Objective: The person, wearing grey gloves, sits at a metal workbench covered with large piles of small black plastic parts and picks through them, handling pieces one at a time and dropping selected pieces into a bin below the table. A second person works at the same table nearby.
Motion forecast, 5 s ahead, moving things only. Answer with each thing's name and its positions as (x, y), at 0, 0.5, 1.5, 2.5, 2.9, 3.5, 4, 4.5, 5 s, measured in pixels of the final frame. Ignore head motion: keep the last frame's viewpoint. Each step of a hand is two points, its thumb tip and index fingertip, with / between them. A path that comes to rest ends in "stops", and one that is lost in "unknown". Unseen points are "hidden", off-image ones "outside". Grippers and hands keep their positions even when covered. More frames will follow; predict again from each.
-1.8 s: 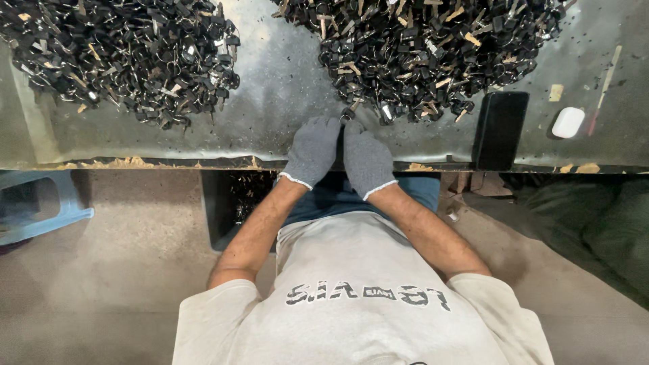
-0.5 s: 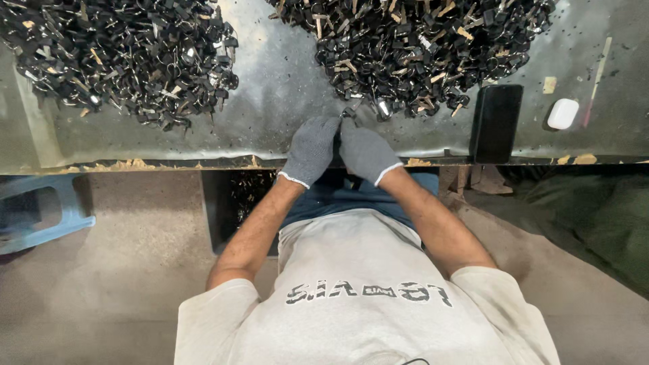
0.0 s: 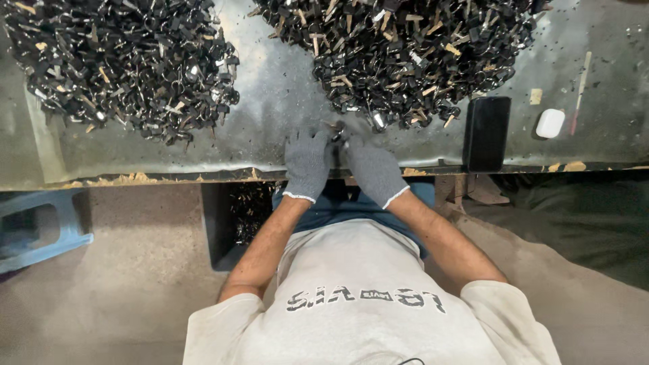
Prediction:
black-headed keys on a ring: (338, 130) (331, 127) (242, 112) hidden hidden hidden hidden hidden hidden
left hand: (327, 144)/(326, 136) (324, 149)/(334, 133) (316, 123)/(309, 102) (332, 138)/(333, 122) (332, 142)/(334, 133) (329, 138)/(331, 126) (326, 141)/(328, 132) (331, 140)/(338, 127) (328, 142)/(333, 132)
right hand: (349, 152)/(355, 138) (336, 152)/(337, 139) (344, 155)/(350, 135) (347, 156)/(355, 116) (344, 150)/(352, 109) (344, 145)/(348, 117) (348, 146)/(350, 114) (345, 154)/(351, 142) (342, 147)/(347, 134)

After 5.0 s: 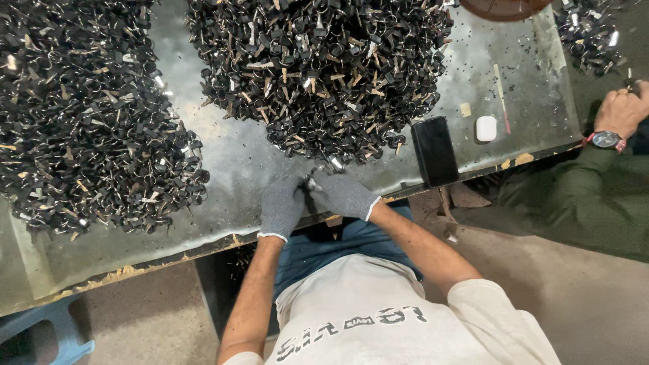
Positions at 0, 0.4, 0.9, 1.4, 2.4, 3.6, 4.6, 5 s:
right hand: (312, 193)/(313, 180) (317, 195)/(320, 183) (316, 193)/(317, 179) (322, 195)/(324, 169) (321, 190)/(325, 183) (325, 191)/(323, 177) (314, 194)/(316, 180) (330, 197)/(330, 184)

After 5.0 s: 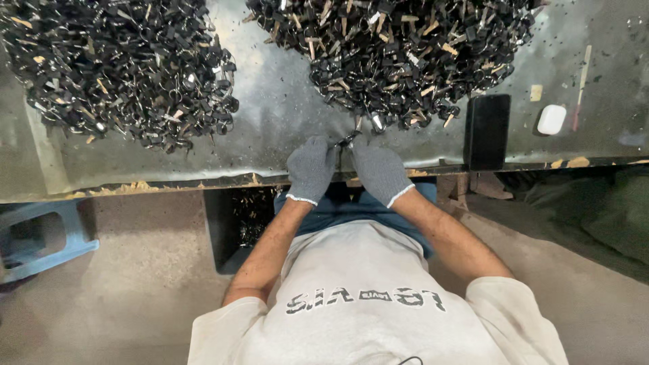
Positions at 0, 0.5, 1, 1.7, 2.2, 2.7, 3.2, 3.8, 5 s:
black-headed keys on a ring: (346, 140) (337, 142) (339, 132) (339, 129) (341, 128) (337, 128) (339, 131) (338, 135) (241, 96)
left hand: (337, 148)/(331, 146) (335, 154)/(333, 156) (339, 156)/(331, 155) (330, 141)/(330, 128) (332, 140)/(336, 128) (329, 140)/(331, 120) (329, 145)/(331, 135) (333, 149)/(327, 150) (331, 101)/(328, 95)
right hand: (357, 156)/(360, 142) (352, 156)/(356, 147) (350, 150)/(354, 121) (353, 154)/(358, 134) (352, 138)/(358, 128) (345, 144)/(353, 130) (350, 144)/(353, 119) (349, 144)/(348, 121) (343, 148)/(348, 120)

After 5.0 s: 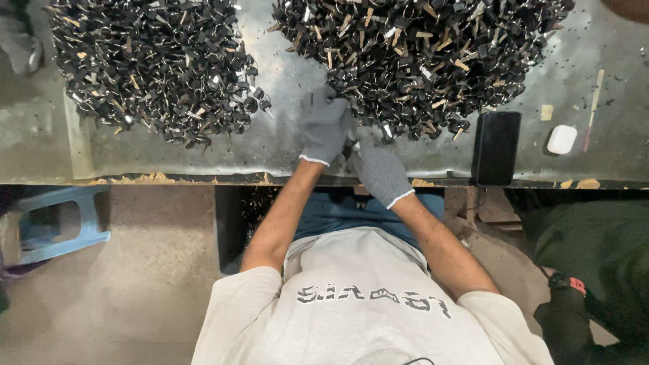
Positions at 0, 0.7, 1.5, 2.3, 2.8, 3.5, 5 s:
left hand: (346, 111)/(344, 105) (342, 150)/(345, 140) (344, 151)/(350, 139) (343, 157)/(352, 141) (344, 160)/(337, 157) (347, 159)/(340, 160) (346, 158)/(354, 142)
right hand: (355, 157)/(362, 131) (355, 161)/(367, 121) (362, 152)/(370, 120) (350, 160)/(358, 140) (358, 169)/(365, 157) (361, 160)/(367, 144) (359, 168)/(364, 154)

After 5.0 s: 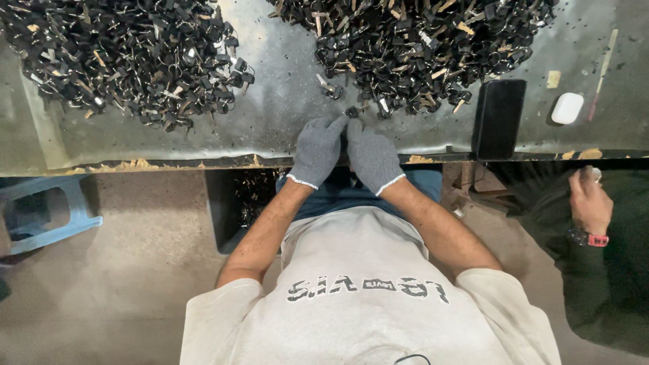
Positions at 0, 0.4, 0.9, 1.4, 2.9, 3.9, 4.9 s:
small metal trimming blade: hidden hidden hidden (350, 125) hidden (354, 112) (348, 145)
black-headed keys on a ring: (352, 113) (350, 127) (350, 124) hidden hidden hidden hidden
black-headed keys on a ring: (332, 89) (332, 89) (332, 89) hidden (348, 112) (343, 110) (339, 124)
left hand: (338, 132)/(346, 115) (335, 134)/(332, 130) (341, 135)/(332, 136) (335, 85)/(344, 68) (337, 126)/(340, 118) (334, 130)/(328, 105) (336, 129)/(327, 131)
right hand: (351, 142)/(356, 128) (356, 153)/(359, 132) (360, 138)/(364, 121) (350, 136)/(357, 111) (359, 124)/(363, 113) (347, 124)/(356, 105) (348, 155)/(354, 139)

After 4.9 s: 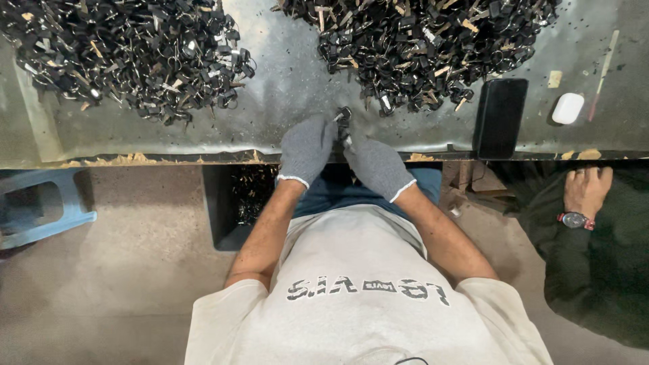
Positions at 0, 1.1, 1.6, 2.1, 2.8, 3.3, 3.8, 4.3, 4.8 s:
black-headed keys on a ring: hidden hidden hidden hidden (362, 111) (343, 116) stops
left hand: (336, 125)/(327, 128) (332, 135)/(342, 114) (338, 134)/(330, 135) (333, 129)/(327, 131) (351, 125)/(352, 108) (337, 128)/(337, 120) (338, 126)/(339, 120) (337, 125)/(336, 104) (336, 128)/(335, 120)
right hand: (347, 152)/(354, 136) (351, 137)/(352, 126) (358, 143)/(363, 132) (353, 153)/(361, 121) (350, 150)/(361, 125) (354, 136)/(360, 124) (354, 142)/(360, 127) (351, 129)/(358, 117) (356, 132)/(360, 108)

